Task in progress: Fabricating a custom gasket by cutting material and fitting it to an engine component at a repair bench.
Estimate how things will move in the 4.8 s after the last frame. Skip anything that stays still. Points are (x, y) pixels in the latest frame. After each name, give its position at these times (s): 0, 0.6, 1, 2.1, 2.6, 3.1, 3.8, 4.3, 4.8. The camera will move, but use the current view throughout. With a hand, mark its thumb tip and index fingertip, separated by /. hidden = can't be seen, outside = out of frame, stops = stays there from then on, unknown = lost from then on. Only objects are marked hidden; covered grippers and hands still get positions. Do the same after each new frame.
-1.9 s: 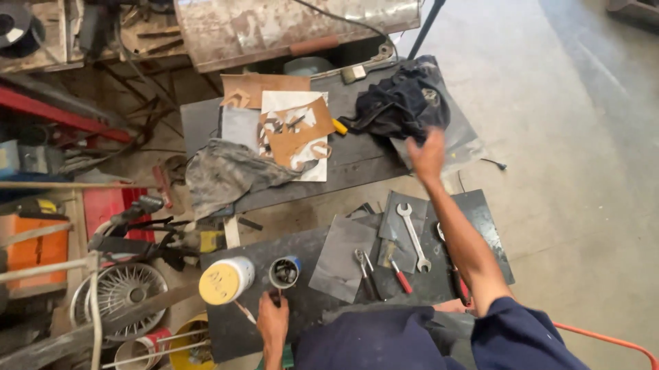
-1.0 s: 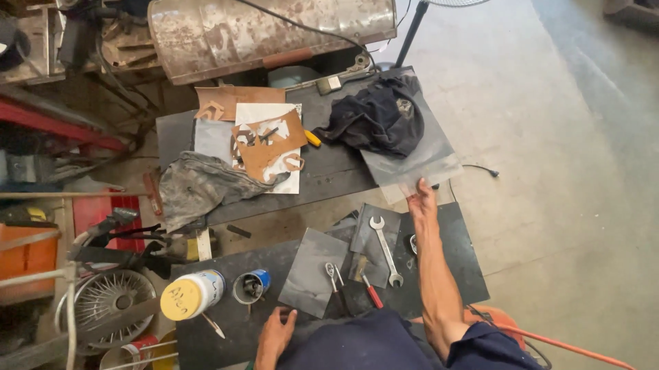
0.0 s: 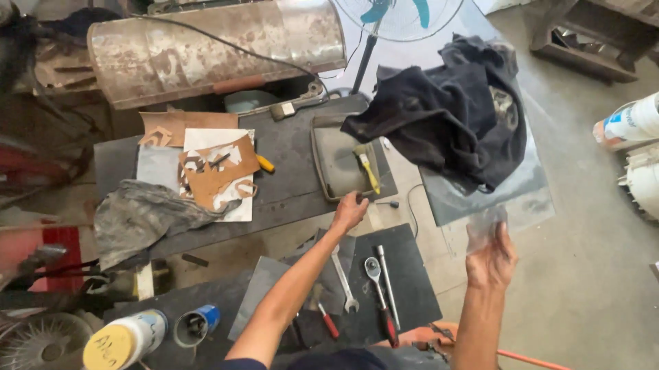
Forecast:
clear plastic sheet with grey backing: (484, 185) (494, 168) (480, 165) (482, 166) (482, 169) (481, 170) (475, 171) (470, 165) (447, 179)
dark navy cloth: (453, 115) (459, 102) (451, 90) (453, 93) (454, 94) (452, 95) (446, 97) (443, 91) (431, 115)
yellow-handled paintbrush: (368, 170) (346, 156) (340, 147) (338, 142) (335, 131) (334, 127) (334, 132) (329, 136) (280, 104)
left hand: (367, 204)/(363, 201) (349, 168)/(345, 171) (336, 172)/(331, 165) (336, 163)/(330, 157) (333, 151)/(328, 142) (334, 147)/(329, 140) (333, 150)/(329, 142) (327, 152)/(323, 150) (278, 120)/(285, 125)
right hand: (503, 225)/(499, 214) (508, 205)/(506, 191) (497, 200)/(493, 186) (499, 199)/(494, 184) (496, 200)/(491, 185) (494, 198)/(488, 183) (486, 196)/(480, 182) (482, 192)/(478, 179) (455, 208)/(457, 197)

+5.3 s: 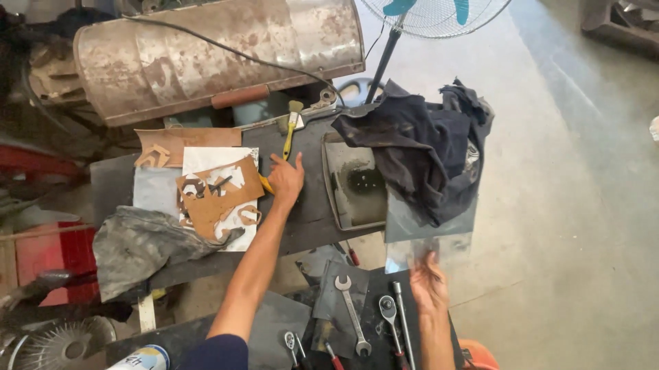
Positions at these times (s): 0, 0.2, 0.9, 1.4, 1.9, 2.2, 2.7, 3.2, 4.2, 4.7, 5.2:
clear plastic sheet with grey backing: (430, 218) (408, 207) (371, 202) (361, 208) stops
dark navy cloth: (424, 149) (398, 147) (341, 158) stops
dirty grey rag: (142, 245) (142, 245) (142, 245) (142, 245) (142, 245) (142, 245) (133, 247) (39, 252) (135, 235) stops
left hand: (299, 152)/(272, 153) (309, 157)/(303, 162) (319, 182)/(300, 174) (310, 265)/(303, 252) outside outside (196, 259)/(195, 238) outside (143, 263)/(130, 249) (155, 247)/(148, 232) (189, 208)/(158, 194)
right hand: (432, 255)/(435, 243) (406, 244)/(412, 241) (370, 228)/(375, 230) (388, 266)/(387, 268) (324, 300)/(325, 300) (284, 330)/(287, 326) (310, 360)/(312, 354) (289, 355)/(292, 350) (306, 364)/(307, 358) (239, 251)/(255, 246) (215, 201)/(226, 200)

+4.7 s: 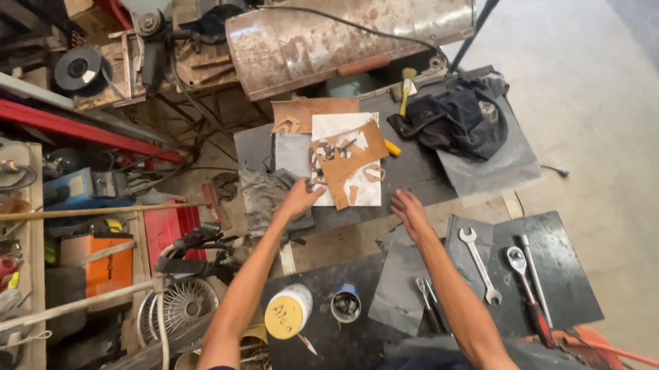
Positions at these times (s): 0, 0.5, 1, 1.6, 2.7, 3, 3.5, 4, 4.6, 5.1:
stained white board: (346, 159) (343, 158) (415, 182) (465, 306) (443, 303) (450, 307) stops
brown gasket sheet with cutouts: (348, 159) (344, 157) (415, 186) (472, 311) (428, 313) (409, 294) (423, 305) stops
dark brown gasket: hidden (319, 148) (382, 169) (441, 292) (395, 308) (374, 294) (390, 307) (396, 340) (437, 345) (430, 346)
left hand: (324, 188)/(308, 180) (337, 161)/(305, 153) (399, 196)/(362, 174) (434, 304)/(429, 296) (397, 315)/(387, 311) (373, 303)/(368, 293) (388, 315)/(384, 305) (393, 340)/(387, 331) (346, 334)/(335, 330) (406, 368)/(401, 364)
right hand: (395, 192)/(398, 193) (359, 154)/(362, 157) (435, 197)/(435, 197) (499, 322)/(499, 320) (481, 314)/(493, 304) (482, 332)/(497, 315) (494, 323)/(496, 313) (419, 335)/(415, 322) (436, 344)/(437, 329) (430, 342)/(427, 331)

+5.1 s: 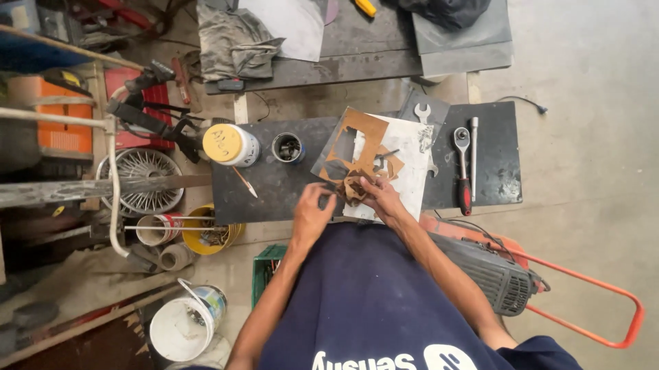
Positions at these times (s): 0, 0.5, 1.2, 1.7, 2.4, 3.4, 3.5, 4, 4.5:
brown gasket sheet with cutouts: (356, 147) (356, 147) (356, 147) (356, 147) (356, 147) (356, 147) (356, 147) (360, 158) (370, 149)
dark brown gasket: (357, 186) (332, 193) (289, 181) (285, 189) (308, 193) (337, 205) (338, 208) (382, 215) (437, 203)
small tan gasket: (354, 188) (329, 193) (286, 193) (289, 194) (309, 201) (254, 177) stops
left hand: (329, 195)/(326, 193) (321, 193)/(315, 186) (272, 189)/(269, 186) (272, 190)/(266, 188) (298, 204)/(290, 202) (293, 198)/(291, 196) (313, 200)/(311, 197) (342, 182)/(336, 169) (347, 135)/(356, 135)
right hand: (357, 178)/(359, 177) (331, 192)/(333, 182) (286, 194)/(290, 181) (290, 201)/(287, 181) (319, 209)/(320, 188) (344, 209)/(347, 204) (343, 208)/(345, 204) (378, 212)/(385, 202) (433, 201)/(436, 189)

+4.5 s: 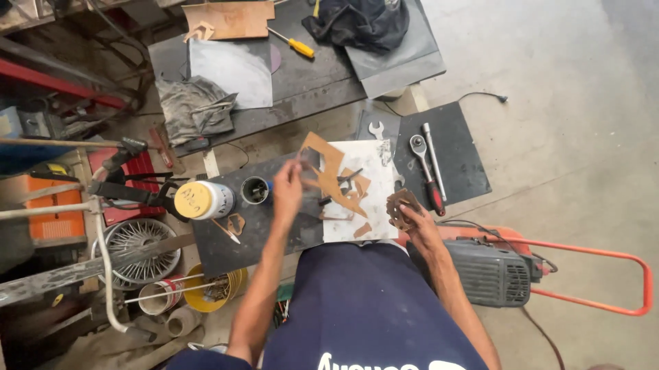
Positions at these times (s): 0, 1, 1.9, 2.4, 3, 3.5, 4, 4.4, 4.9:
brown gasket sheet with cutouts: (329, 173) (279, 67) stops
dark brown gasket: (403, 209) (395, 213) hidden hidden (339, 209) (327, 206) (335, 217) (331, 223) (332, 225)
tan cut gasket: (200, 32) (200, 32) (200, 32) (185, 25) (130, 50) (217, 231) (236, 215) (240, 215) (225, 231)
small tan gasket: (236, 224) (236, 224) (236, 224) (236, 224) (236, 224) (236, 224) (236, 224) (248, 211) (231, 226)
left hand: (298, 165)/(307, 163) (271, 96)/(262, 92) (183, 52)/(177, 49) (170, 25)/(173, 32) (92, 59)/(91, 54) (209, 244)/(207, 241) (222, 229)/(220, 226) (232, 222)/(219, 215) (217, 239)/(218, 240)

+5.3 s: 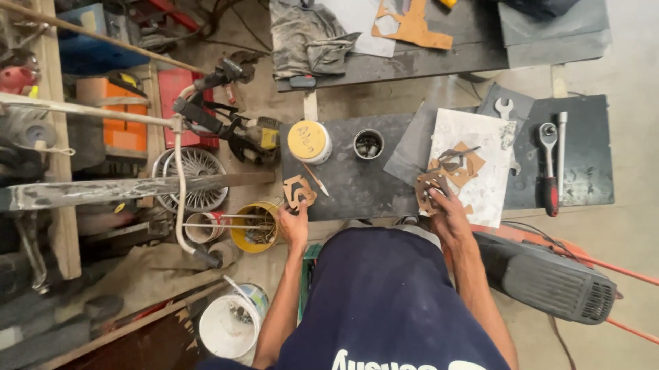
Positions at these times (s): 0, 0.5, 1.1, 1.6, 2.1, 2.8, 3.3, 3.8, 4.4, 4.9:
dark brown gasket: (432, 192) (428, 193) (491, 208) (520, 177) (510, 156) (507, 168) (530, 179) (498, 163) (530, 175) (505, 169)
thin black strip tool: (451, 162) (451, 162) (445, 162) (396, 200) (381, 189) stops
tan angular gasket piece: (460, 164) (460, 164) (460, 164) (460, 164) (460, 164) (460, 164) (460, 164) (460, 164) (460, 164) (478, 172)
left hand: (303, 203)/(290, 207) (342, 168)/(335, 154) (443, 175)/(437, 160) (402, 199)/(395, 192) (403, 197)/(395, 183) (488, 154)/(484, 152) (460, 169)/(464, 159) (483, 158)/(479, 153) (441, 189)/(451, 177) (485, 166)/(477, 157)
right hand: (428, 189)/(434, 174) (426, 198)/(431, 180) (496, 204)/(494, 201) (528, 170)/(519, 171) (523, 157)/(514, 154) (503, 170)/(502, 159) (533, 176)/(528, 171) (504, 164)/(502, 155) (527, 171)/(527, 167) (504, 167)/(507, 160)

